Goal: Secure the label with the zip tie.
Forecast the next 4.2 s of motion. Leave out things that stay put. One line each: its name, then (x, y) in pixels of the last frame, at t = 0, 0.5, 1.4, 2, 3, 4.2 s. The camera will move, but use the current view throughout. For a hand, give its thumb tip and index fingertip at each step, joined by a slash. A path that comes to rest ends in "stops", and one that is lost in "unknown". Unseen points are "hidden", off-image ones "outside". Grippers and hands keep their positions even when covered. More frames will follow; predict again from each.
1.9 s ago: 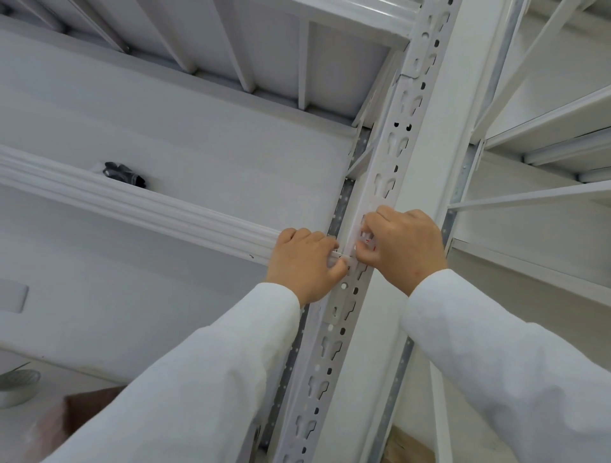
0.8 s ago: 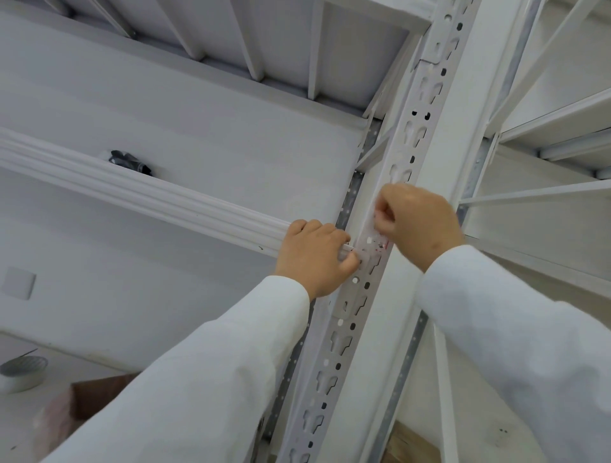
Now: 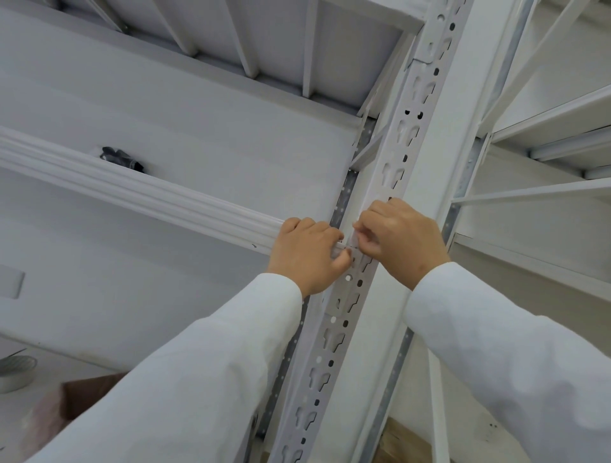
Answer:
right hand: (365, 224)/(373, 236) (357, 236)/(356, 222) (375, 230)/(384, 241) (377, 235)/(383, 242) (379, 238)/(376, 243) (375, 244)/(374, 245)

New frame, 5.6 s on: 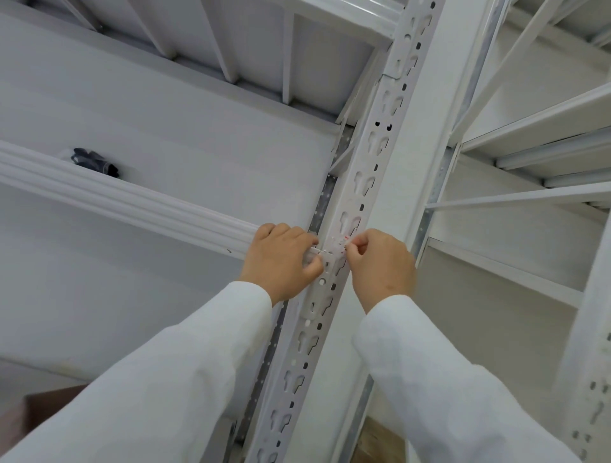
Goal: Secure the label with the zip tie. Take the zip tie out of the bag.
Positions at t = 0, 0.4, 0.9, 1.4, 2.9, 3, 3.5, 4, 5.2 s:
left hand: (321, 253)/(318, 238) (323, 253)/(320, 238) (321, 254)/(319, 239) (322, 256)/(318, 240) (321, 254)/(318, 238) (321, 255)/(318, 239) (320, 256)/(319, 240) (323, 252)/(321, 237) (93, 376)/(89, 384)
right hand: (359, 240)/(352, 246) (355, 245)/(353, 252) (359, 241)/(362, 249) (351, 239)/(360, 251) (352, 238)/(353, 244) (353, 237)/(355, 245) (364, 227)/(361, 232) (349, 237)/(344, 242) (99, 382)/(94, 388)

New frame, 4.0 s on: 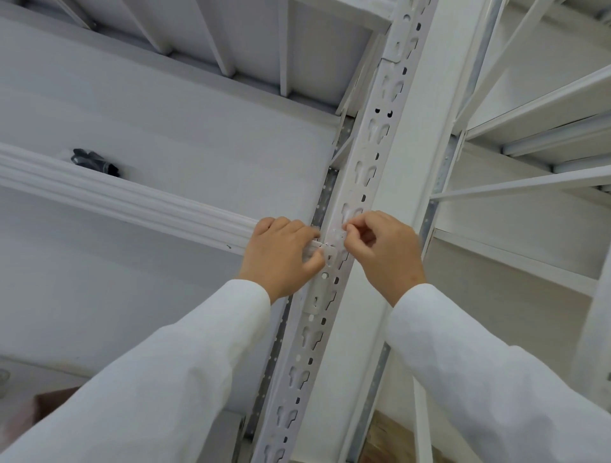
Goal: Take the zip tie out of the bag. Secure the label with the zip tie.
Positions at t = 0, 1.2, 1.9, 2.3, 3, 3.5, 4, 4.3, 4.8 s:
left hand: (324, 245)/(322, 230) (99, 375)/(94, 383) (68, 384)/(53, 406) (161, 324)/(160, 350) (333, 247)/(332, 217) (332, 245)/(331, 218) (334, 248)/(331, 220) (330, 249)/(333, 231) (43, 367)/(56, 371)
right hand: (350, 229)/(345, 234) (104, 381)/(100, 387) (114, 397)/(117, 390) (166, 325)/(166, 328) (355, 243)/(357, 220) (361, 231)/(366, 228) (367, 206)/(368, 220) (342, 231)/(335, 240) (105, 377)/(111, 385)

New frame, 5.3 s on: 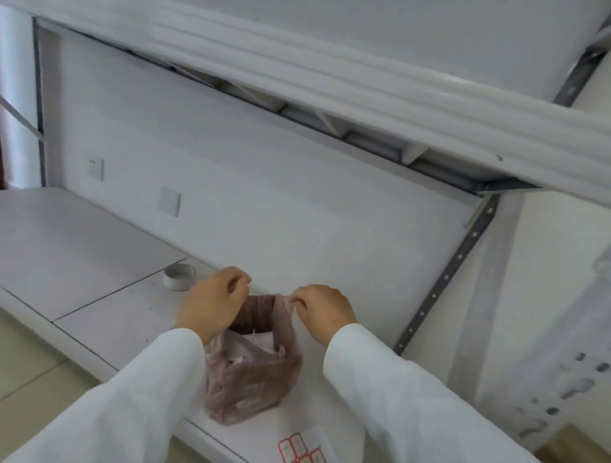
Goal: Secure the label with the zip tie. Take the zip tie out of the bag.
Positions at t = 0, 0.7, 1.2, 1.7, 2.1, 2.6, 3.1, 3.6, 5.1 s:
left hand: (242, 277)/(251, 278) outside outside outside outside outside outside (549, 146)/(526, 146) outside
right hand: (297, 299)/(291, 306) outside outside outside outside outside outside outside outside

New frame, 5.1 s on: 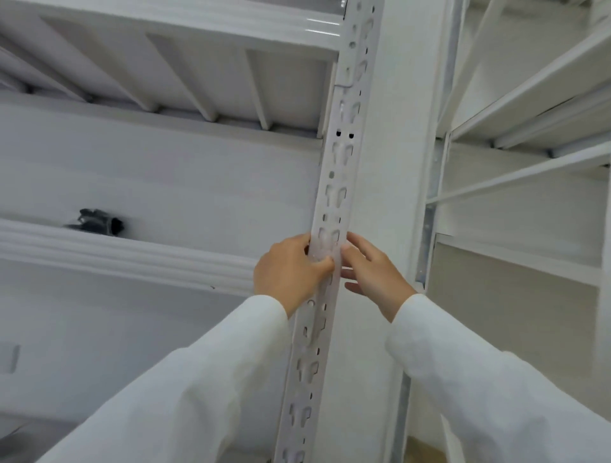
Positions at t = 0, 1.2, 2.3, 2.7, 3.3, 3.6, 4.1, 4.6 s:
left hand: (330, 251)/(319, 261) (330, 252)/(316, 243) (314, 251)/(312, 254) (295, 245)/(306, 248) (287, 270)/(271, 290) (241, 301)/(224, 320) (211, 340)/(186, 360) outside
right hand: (342, 244)/(336, 233) (342, 243)/(322, 237) (342, 244)/(319, 242) (325, 251)/(333, 249) (332, 255)/(352, 263) (376, 249)/(376, 263) (250, 303)/(250, 311) (110, 445)/(105, 454)

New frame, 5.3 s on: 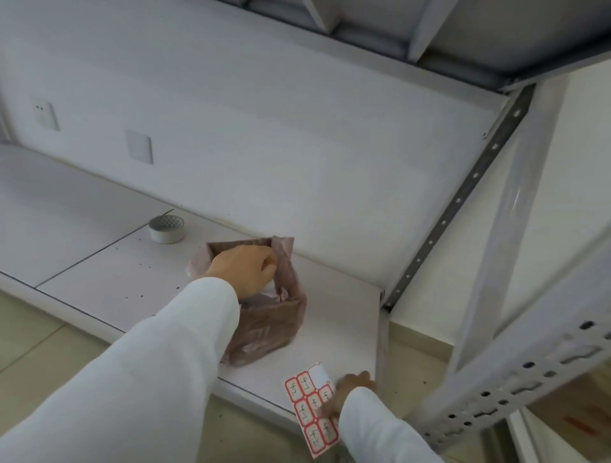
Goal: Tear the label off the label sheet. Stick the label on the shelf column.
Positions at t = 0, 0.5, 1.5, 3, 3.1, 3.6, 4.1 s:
sheet of red-bordered labels: (313, 409) (338, 309) (381, 282) outside hidden hidden hidden
small red-bordered label marked 4-1: hidden hidden (383, 282) outside hidden hidden outside
left hand: (271, 258)/(276, 259) (346, 287)/(344, 268) (359, 245)/(360, 259) outside/(596, 178) outside unknown
right hand: (313, 410)/(337, 387) (344, 284)/(340, 293) (388, 264)/(381, 260) unknown

